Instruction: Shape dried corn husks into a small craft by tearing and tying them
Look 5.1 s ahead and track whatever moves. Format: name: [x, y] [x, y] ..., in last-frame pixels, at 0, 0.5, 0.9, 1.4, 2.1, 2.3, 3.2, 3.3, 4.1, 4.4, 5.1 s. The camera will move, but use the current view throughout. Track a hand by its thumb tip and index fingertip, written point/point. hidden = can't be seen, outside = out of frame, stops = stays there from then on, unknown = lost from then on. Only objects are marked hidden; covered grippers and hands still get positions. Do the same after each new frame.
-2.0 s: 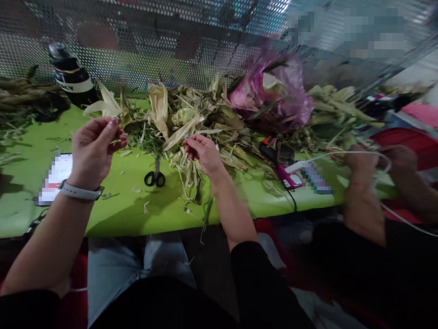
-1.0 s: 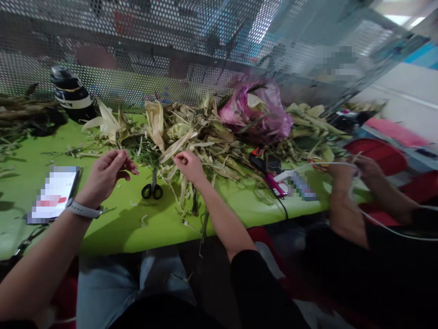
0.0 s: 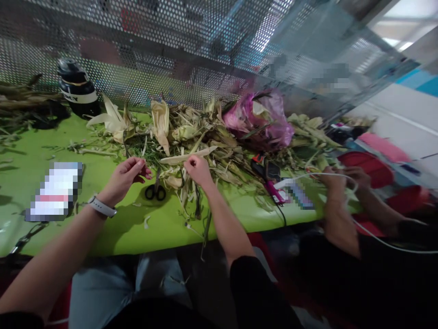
small folded corn husk craft: [143, 159] [143, 159] [143, 158] [156, 168] [158, 170] [160, 169] [157, 173] stops
long tapered corn husk: [186, 157] [145, 168] stops
pale corn husk strip: hidden [204, 146] [183, 164] [164, 176] [169, 175] [174, 170] [170, 173] stops
left hand: [146, 162]/[145, 168] [147, 162]/[146, 168] [139, 160]/[143, 163] [153, 173]/[152, 177] [162, 179]/[161, 182] [158, 176]/[157, 180] [156, 177]/[157, 181] [155, 178]/[157, 180] [158, 179]/[160, 178] [158, 178]/[154, 174] [158, 177]/[151, 176]
right hand: [185, 162]/[187, 167] [211, 144]/[211, 144] [182, 165]/[184, 161] [164, 173]/[166, 176] [162, 179]/[158, 171] [168, 170]/[163, 168] [164, 175]/[163, 173] [165, 174]/[163, 172] [163, 174]/[163, 174] stops

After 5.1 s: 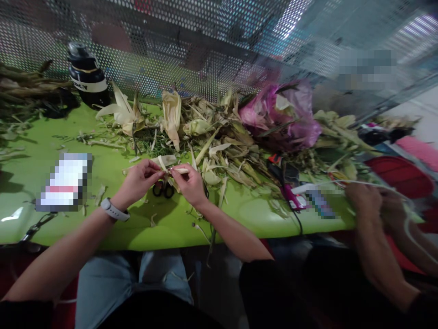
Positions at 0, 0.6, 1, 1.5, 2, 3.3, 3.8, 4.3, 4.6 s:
pale corn husk strip: [179, 171] [180, 170] [180, 172] [175, 177] [170, 182] [175, 178] hidden hidden hidden
left hand: [167, 173]/[159, 172] [165, 173]/[160, 171] [165, 175]/[164, 173] [165, 174]/[161, 173] [164, 174]/[159, 171] [166, 182]/[166, 181] [167, 184]/[169, 179] [170, 187]/[170, 185] [169, 180]/[168, 178]
right hand: [172, 171]/[173, 172] [172, 171]/[173, 172] [172, 173]/[172, 173] [169, 175]/[172, 171] [164, 187]/[161, 178] [165, 179]/[168, 171] [169, 177]/[170, 175] [169, 178]/[169, 172] [175, 171]/[175, 165]

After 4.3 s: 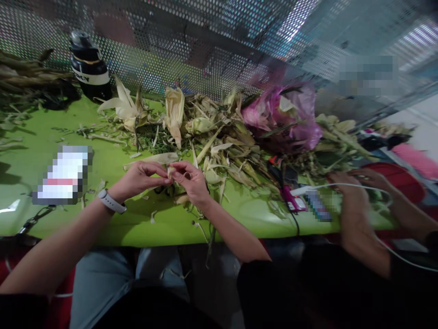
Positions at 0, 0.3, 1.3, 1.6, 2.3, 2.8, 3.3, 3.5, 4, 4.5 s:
small folded corn husk craft: [170, 172] [169, 170] [170, 170] [170, 170] [172, 174] [172, 173] [173, 179] [171, 184] [171, 188] [171, 180]
pale corn husk strip: hidden hidden [183, 176] [183, 176] [185, 178] [186, 178] [187, 176] [183, 181] [179, 186] [177, 166]
left hand: [172, 184]/[171, 181] [171, 177]/[170, 175] [170, 172]/[167, 172] [170, 172]/[169, 170] [172, 175]/[170, 175] [173, 175]/[170, 174] [172, 177]/[170, 177] [170, 184]/[169, 184] [168, 189]/[170, 192] [170, 186]/[169, 188]
right hand: [171, 174]/[170, 168] [177, 168]/[177, 162] [172, 179]/[170, 170] [172, 177]/[170, 170] [172, 178]/[168, 178] [172, 180]/[171, 178] [175, 183]/[176, 180] [173, 189]/[173, 186] [172, 192]/[171, 189] [175, 178]/[177, 162]

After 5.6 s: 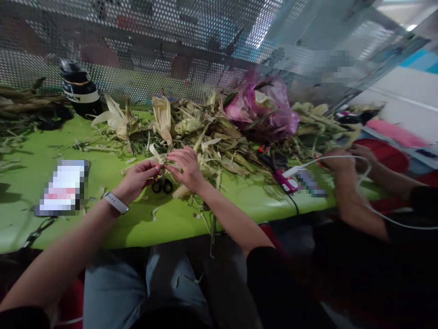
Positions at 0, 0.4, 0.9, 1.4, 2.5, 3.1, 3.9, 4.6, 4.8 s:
small folded corn husk craft: [162, 160] [163, 162] [145, 144] [146, 145] [138, 141] [138, 143] [137, 145] [145, 150] [146, 153]
pale corn husk strip: [170, 164] [164, 155] [156, 143] [156, 143] [149, 138] [149, 140] [148, 141] [156, 150] [157, 152]
thin green husk strand: hidden hidden [184, 160] [182, 154] [183, 107] [147, 151] [158, 144] [153, 159] [152, 140]
left hand: [163, 169]/[160, 170] [165, 171]/[162, 170] [144, 150]/[144, 151] [143, 151]/[144, 151] [139, 148]/[138, 148] [140, 152]/[139, 150] [138, 154]/[133, 152] [145, 157]/[141, 156] [146, 156]/[142, 157]
right hand: [166, 167]/[165, 160] [166, 166]/[166, 165] [182, 161]/[185, 165] [182, 154]/[185, 157] [198, 79]/[198, 92] [149, 154]/[153, 156] [171, 137]/[177, 142] [159, 161]/[152, 154] [152, 163]/[149, 160]

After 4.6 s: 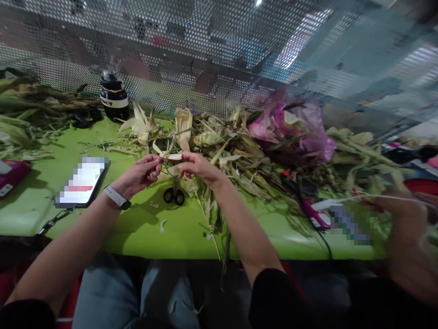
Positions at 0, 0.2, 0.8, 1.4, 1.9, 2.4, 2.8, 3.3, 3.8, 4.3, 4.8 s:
small folded corn husk craft: [164, 155] [165, 158] [166, 160] [166, 159] [165, 161] [170, 166] [172, 171] [173, 174] [174, 174] [172, 172] [181, 186]
pale corn husk strip: [174, 157] [176, 159] [177, 160] [177, 156] [176, 162] [180, 173] [182, 176] [181, 177] [183, 181] [178, 181] [183, 196]
thin green husk strand: [170, 165] [172, 147] [173, 150] [169, 148] [171, 149] [179, 161] [180, 164] [180, 164] [179, 165] [180, 166] [187, 174]
left hand: [162, 162]/[159, 162] [164, 162]/[160, 163] [161, 164]/[163, 162] [163, 165]/[163, 165] [165, 165]/[164, 166] [169, 171]/[168, 171] [170, 174]/[169, 175] [170, 174]/[170, 176] [173, 177]/[171, 181] [174, 175]/[169, 180] [177, 190]/[179, 194]
right hand: [176, 169]/[170, 161] [169, 169]/[166, 166] [170, 168]/[171, 167] [177, 161]/[177, 162] [180, 167]/[186, 169] [186, 160]/[193, 163] [186, 158]/[192, 162] [185, 157]/[191, 162] [183, 158]/[191, 161] [186, 161]/[192, 164] [192, 163]/[196, 165]

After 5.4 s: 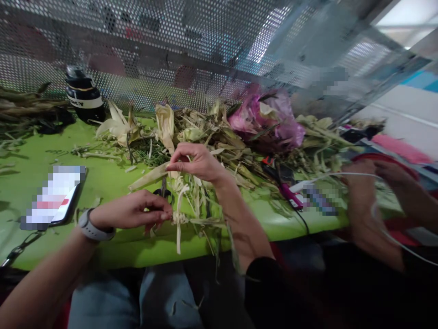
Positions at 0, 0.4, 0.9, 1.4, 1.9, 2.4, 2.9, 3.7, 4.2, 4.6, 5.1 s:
small folded corn husk craft: [179, 218] [124, 147] [126, 148] [137, 155] [145, 159] [159, 175] [176, 192] [132, 148] [142, 152] [142, 155] [146, 160]
pale corn husk strip: [179, 239] [168, 208] [157, 180] [150, 159] [147, 144] [159, 188] [177, 213] [144, 153] [151, 161] [149, 155] [147, 148]
thin green husk strand: [172, 192] [148, 158] [142, 173] [142, 170] [149, 168] [158, 169] [175, 171] [152, 156] [141, 171] stops
left hand: [171, 219]/[167, 229] [126, 154]/[127, 156] [132, 158]/[131, 161] [137, 160]/[138, 163] [137, 169]/[142, 166] [148, 182]/[153, 184] [163, 195]/[172, 196] [132, 152]/[133, 153] [139, 161]/[142, 161] [137, 161]/[141, 163] [140, 167]/[143, 169]
right hand: [165, 171]/[171, 170] [167, 169]/[174, 173] [153, 188]/[153, 181] [145, 168]/[149, 174] [152, 169]/[150, 171] [160, 163]/[168, 167] [172, 154]/[180, 160] [163, 161]/[162, 154] [142, 169]/[143, 176] [144, 170]/[142, 177] [144, 172]/[145, 179]

